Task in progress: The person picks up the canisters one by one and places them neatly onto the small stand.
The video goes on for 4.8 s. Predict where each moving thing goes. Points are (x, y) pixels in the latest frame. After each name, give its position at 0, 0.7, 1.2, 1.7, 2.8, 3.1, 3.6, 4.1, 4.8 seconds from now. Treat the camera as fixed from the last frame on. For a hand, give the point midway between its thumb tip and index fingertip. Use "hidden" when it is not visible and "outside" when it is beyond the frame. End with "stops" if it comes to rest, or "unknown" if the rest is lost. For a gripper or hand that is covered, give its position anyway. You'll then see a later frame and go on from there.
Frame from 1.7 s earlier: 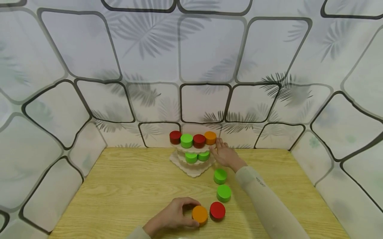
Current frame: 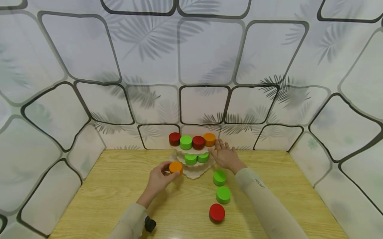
orange round canister: (176, 168) (175, 160) (176, 158) (177, 156) stops
left hand: (177, 167) (176, 159) (177, 157) (178, 156) (180, 154) (180, 153) (179, 153) (179, 153) (177, 163)

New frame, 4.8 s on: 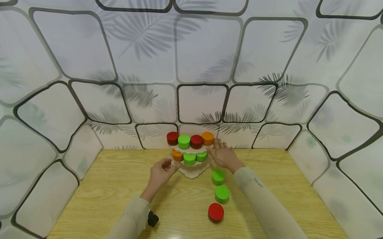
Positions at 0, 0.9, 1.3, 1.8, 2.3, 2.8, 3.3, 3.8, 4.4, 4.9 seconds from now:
red round canister: (216, 212) (216, 212) (216, 212) (216, 212) (216, 212) (216, 212) (213, 212) (202, 203) (184, 184) (179, 176)
left hand: (175, 162) (195, 188) (205, 200) (210, 207) (213, 209) (215, 211) (213, 212) (202, 203) (185, 184) (179, 176)

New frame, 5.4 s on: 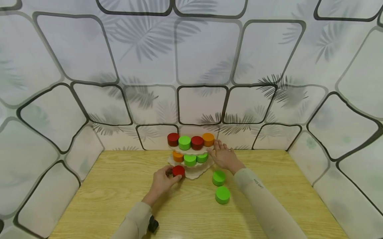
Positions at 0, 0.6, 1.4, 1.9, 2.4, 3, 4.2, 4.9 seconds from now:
green round canister: (218, 178) (218, 178) (218, 178) (218, 178) (218, 178) (218, 178) (212, 175) (201, 174)
left hand: (178, 172) (179, 167) (179, 165) (169, 152) (168, 144) (171, 143) unknown

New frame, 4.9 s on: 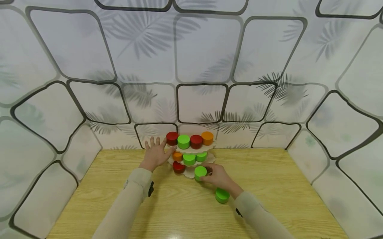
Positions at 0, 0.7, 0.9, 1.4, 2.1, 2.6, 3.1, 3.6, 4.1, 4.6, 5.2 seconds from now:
green round canister: (200, 173) (197, 172) (196, 172) (193, 171) stops
green round canister: (222, 195) (222, 195) (222, 195) (222, 195) (222, 195) (222, 195) (222, 195) (222, 195) (222, 194) (220, 191) (210, 178)
right hand: (199, 172) (198, 171) (198, 171) (197, 174) (195, 174) (197, 171) (211, 173) (218, 184) (221, 191) (218, 188) (210, 176)

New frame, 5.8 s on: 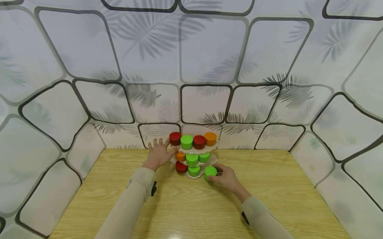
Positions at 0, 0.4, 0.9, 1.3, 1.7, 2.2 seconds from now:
right hand: (209, 171) (208, 169) (206, 167) stops

